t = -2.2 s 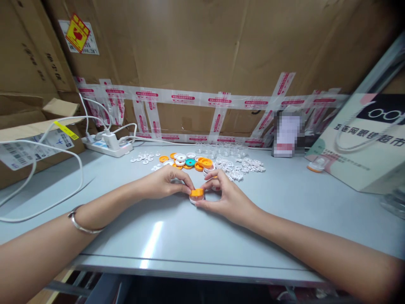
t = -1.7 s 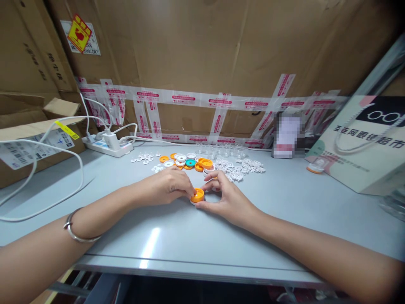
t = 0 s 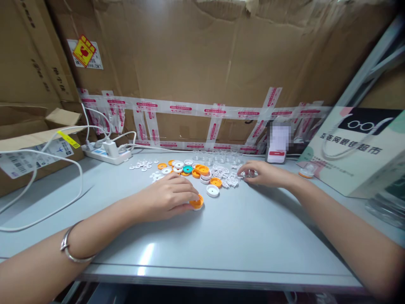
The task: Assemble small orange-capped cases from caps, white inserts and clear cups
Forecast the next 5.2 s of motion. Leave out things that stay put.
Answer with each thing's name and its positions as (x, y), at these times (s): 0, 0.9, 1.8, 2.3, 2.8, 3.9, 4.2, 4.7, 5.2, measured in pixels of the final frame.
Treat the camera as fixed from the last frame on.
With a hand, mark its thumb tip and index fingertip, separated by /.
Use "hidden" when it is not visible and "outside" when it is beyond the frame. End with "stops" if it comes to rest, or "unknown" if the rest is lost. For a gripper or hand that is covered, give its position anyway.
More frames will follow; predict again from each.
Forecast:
small white insert: (242, 175) (200, 178) (199, 178) (195, 174) (193, 172) (198, 181) (197, 184) (197, 178) (198, 178)
small white insert: hidden hidden hidden hidden (227, 170) (200, 181) (199, 184) (199, 178) (200, 178)
left hand: (194, 207)/(201, 204) (195, 189)/(203, 173) (198, 187)/(204, 171) (195, 182)/(203, 167) (193, 180)/(196, 165) (196, 186)/(205, 175) (197, 188)/(206, 178) (198, 184)/(204, 171) (199, 185)/(204, 172)
right hand: (248, 179)/(240, 176) (204, 176)/(205, 183) (213, 170)/(209, 175) (226, 167)/(226, 168) (226, 170)/(227, 172) (198, 175)/(201, 177) (201, 178)/(201, 178) (202, 177)/(204, 169) (203, 178)/(204, 173)

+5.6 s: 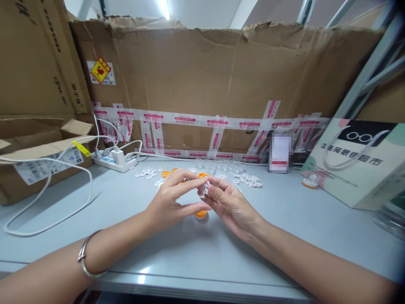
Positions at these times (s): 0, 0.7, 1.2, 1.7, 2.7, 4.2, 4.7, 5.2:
left hand: (207, 202)/(212, 180) (203, 195)/(205, 183) (207, 199)/(208, 183) (207, 202)/(208, 187) (199, 195)/(203, 179) (202, 197)/(212, 184) (202, 191)/(212, 179) (204, 192)/(211, 182)
right hand: (208, 187)/(205, 179) (206, 188)/(204, 183) (205, 188)/(203, 187) (206, 189)/(202, 189) (244, 181)/(239, 178) (210, 183)/(208, 179) stops

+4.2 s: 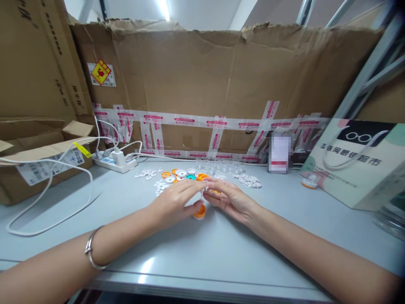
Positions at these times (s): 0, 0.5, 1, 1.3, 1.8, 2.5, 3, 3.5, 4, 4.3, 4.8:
orange cap with white base: (199, 213) (199, 213) (199, 213) (199, 213) (199, 213) (196, 210) (196, 211) (196, 210) (196, 209) (195, 208) (195, 206)
small white insert: (204, 191) (204, 184) (203, 187) (202, 192) (205, 188) (199, 203) (198, 203) (198, 204) (198, 203) (198, 202) (197, 199)
left hand: (199, 198)/(210, 185) (200, 192)/(209, 180) (202, 193)/(209, 183) (204, 196)/(211, 187) (196, 222)/(197, 200) (202, 219)/(193, 209) (203, 221)/(193, 211) (203, 220)/(194, 211) (200, 217)/(195, 208) (198, 216)/(196, 208) (198, 213)/(196, 205)
right hand: (208, 184)/(206, 180) (209, 182)/(209, 176) (208, 184)/(208, 179) (204, 188)/(205, 181) (204, 189)/(204, 183) (198, 205)/(198, 200) (199, 208)/(198, 206) (199, 208)/(197, 206) (219, 161)/(219, 163) (208, 166)/(211, 164) (207, 161)/(209, 158)

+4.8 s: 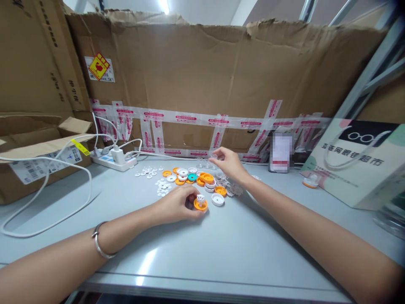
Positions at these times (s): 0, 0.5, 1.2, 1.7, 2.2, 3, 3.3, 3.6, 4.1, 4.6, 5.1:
orange cap with white base: (201, 206) (204, 192) (204, 188) (203, 190) (200, 192) (201, 191) (200, 191) (201, 190) (198, 187) (213, 169) (295, 177)
small white insert: (201, 198) (207, 184) (207, 179) (207, 181) (203, 184) (203, 184) (203, 183) (203, 182) (201, 180) (216, 162) hidden
clear plastic cup: (211, 160) (209, 167) (209, 175) (207, 181) (203, 183) (204, 184) (203, 184) (203, 183) (201, 180) (215, 162) (296, 172)
left hand: (202, 213)/(200, 205) (207, 200)/(209, 193) (209, 194)/(213, 189) (207, 196)/(213, 197) (205, 197)/(208, 201) (208, 197)/(208, 198) (209, 196)/(209, 196) (208, 195)/(208, 194) (206, 195)/(199, 187) (206, 195)/(198, 177) (202, 191)/(202, 189)
right hand: (210, 159)/(212, 157) (215, 167)/(213, 164) (212, 177)/(211, 169) (210, 182)/(208, 176) (204, 185)/(207, 184) (203, 181)/(209, 183) (201, 184)/(210, 182) (203, 183)/(209, 180) (199, 189)/(205, 177) (215, 166)/(223, 154) (284, 165)/(285, 167)

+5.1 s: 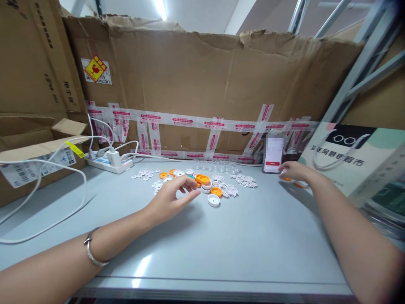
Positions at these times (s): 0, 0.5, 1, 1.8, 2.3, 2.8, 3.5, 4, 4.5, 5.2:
small white disc: hidden hidden hidden (148, 172) (197, 211) (197, 209) (200, 199) stops
left hand: (198, 191)/(198, 189) (173, 164)/(174, 165) (152, 169)/(155, 169) (149, 169)/(150, 172) (196, 206)/(198, 212) (199, 214)/(201, 206) (200, 201)/(203, 198) (201, 199)/(206, 196) (197, 198)/(204, 195) (167, 161)/(167, 164)
right hand: (276, 166)/(277, 168) (278, 170)/(282, 168) (220, 173)/(218, 171) (218, 177)/(215, 177) (217, 178)/(215, 179) (218, 174)/(215, 174) (221, 186)/(214, 183) (221, 187)/(215, 186) (214, 201)/(210, 193) (219, 199)/(217, 195)

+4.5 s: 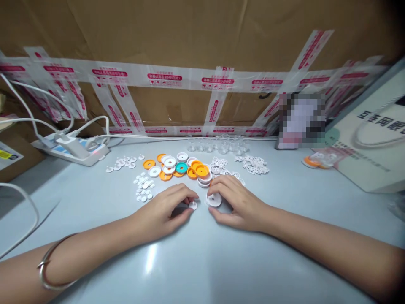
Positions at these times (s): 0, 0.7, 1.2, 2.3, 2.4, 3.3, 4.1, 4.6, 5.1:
white round cap: (170, 161) (170, 161) (167, 162) (193, 205) (192, 206) (192, 206) (192, 206) (193, 206) hidden
small white peg: hidden hidden hidden hidden hidden (121, 177) (178, 206) (184, 201) (189, 197)
left hand: (189, 208)/(199, 203) (145, 153)/(146, 155) (163, 162)/(166, 165) (172, 192)/(186, 199) (150, 171)/(159, 176) (118, 184)/(118, 189) (173, 205)/(179, 208) (186, 206)/(190, 208) (185, 216)/(197, 208)
right hand: (213, 210)/(209, 198) (220, 206)/(218, 201) (221, 203)/(216, 205) (221, 207)/(213, 204) (221, 210)/(213, 208) (219, 208)/(210, 208) (208, 225)/(195, 213) (204, 228)/(189, 214) (204, 225)/(193, 213)

